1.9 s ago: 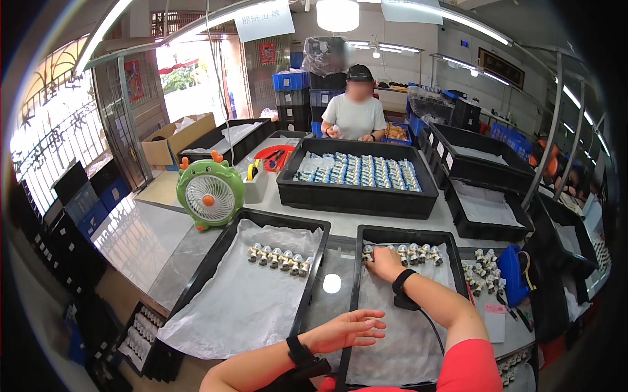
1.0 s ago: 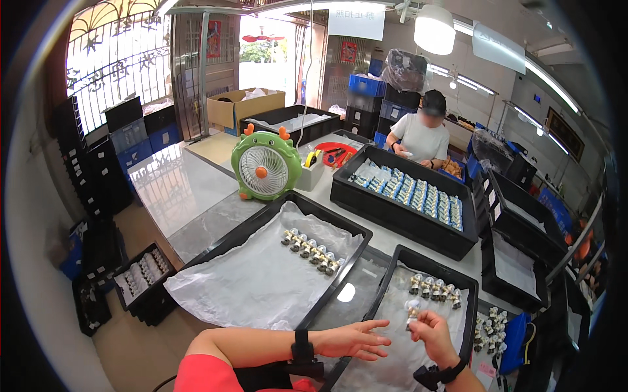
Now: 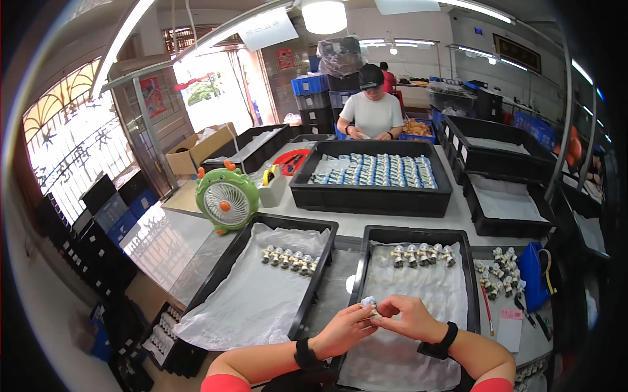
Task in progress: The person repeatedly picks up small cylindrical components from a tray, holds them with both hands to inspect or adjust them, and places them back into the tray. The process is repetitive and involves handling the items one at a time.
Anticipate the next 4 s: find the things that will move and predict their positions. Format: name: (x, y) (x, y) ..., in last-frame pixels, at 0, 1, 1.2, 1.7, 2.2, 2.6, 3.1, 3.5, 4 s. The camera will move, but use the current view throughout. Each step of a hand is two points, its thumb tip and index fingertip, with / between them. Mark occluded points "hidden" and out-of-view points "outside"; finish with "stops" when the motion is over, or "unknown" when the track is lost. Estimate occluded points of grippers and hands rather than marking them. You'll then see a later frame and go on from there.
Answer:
small white-haired figurine: (370, 309) (377, 303) (378, 304) (380, 304) (383, 307) (379, 311) (378, 313) (381, 307) (375, 301)
left hand: (367, 307)/(377, 306) (364, 295)/(384, 294) (366, 296)/(382, 292) (370, 303)/(383, 292) (369, 301)/(382, 293) (377, 310)/(385, 300) (368, 302)/(388, 294) (369, 301)/(387, 291) (364, 298)/(377, 289)
right hand: (376, 321)/(383, 311) (374, 325)/(377, 284) (378, 324)/(378, 284) (378, 327)/(380, 285) (380, 328)/(381, 287) (376, 324)/(375, 296) (373, 333)/(380, 291) (376, 331)/(383, 286) (380, 323)/(392, 300)

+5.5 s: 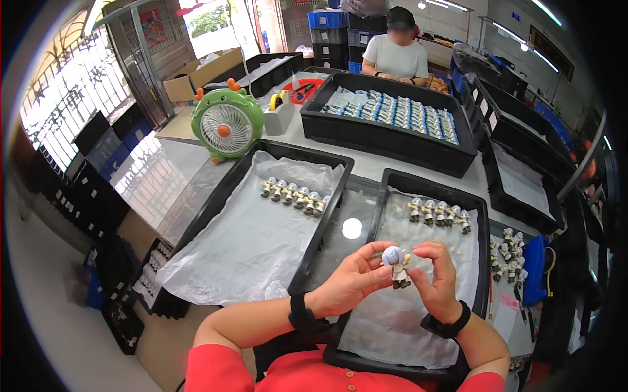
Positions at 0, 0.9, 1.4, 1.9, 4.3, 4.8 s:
small white-haired figurine: (396, 267) (389, 278) (391, 282) (392, 277) (392, 268) (393, 266)
left hand: (384, 264)/(395, 241) (398, 276)/(399, 265) (394, 274)/(404, 268) (385, 266)/(401, 256) (390, 269)/(391, 248) (389, 266)/(392, 247)
right hand: (411, 269)/(418, 253) (391, 295)/(401, 254) (385, 303)/(389, 265) (389, 299)/(393, 260) (388, 289)/(401, 249) (389, 290)/(401, 248)

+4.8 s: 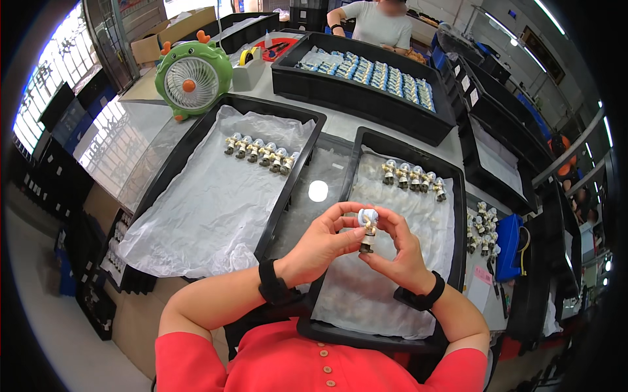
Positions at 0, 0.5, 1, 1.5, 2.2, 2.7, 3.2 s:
small white-haired figurine: (368, 229) (369, 230) (369, 230) (364, 237) (354, 235) (280, 196) (366, 225)
left hand: (364, 229)/(366, 209) (358, 221)/(368, 205) (356, 217)/(372, 206) (362, 226)/(374, 215) (365, 231)/(374, 220) (286, 198)/(292, 176) (370, 231)/(376, 203)
right hand: (363, 255)/(377, 210) (367, 254)/(384, 209) (365, 256)/(381, 214) (360, 260)/(375, 225) (372, 261)/(393, 225) (381, 253)/(399, 219) (374, 259)/(396, 208)

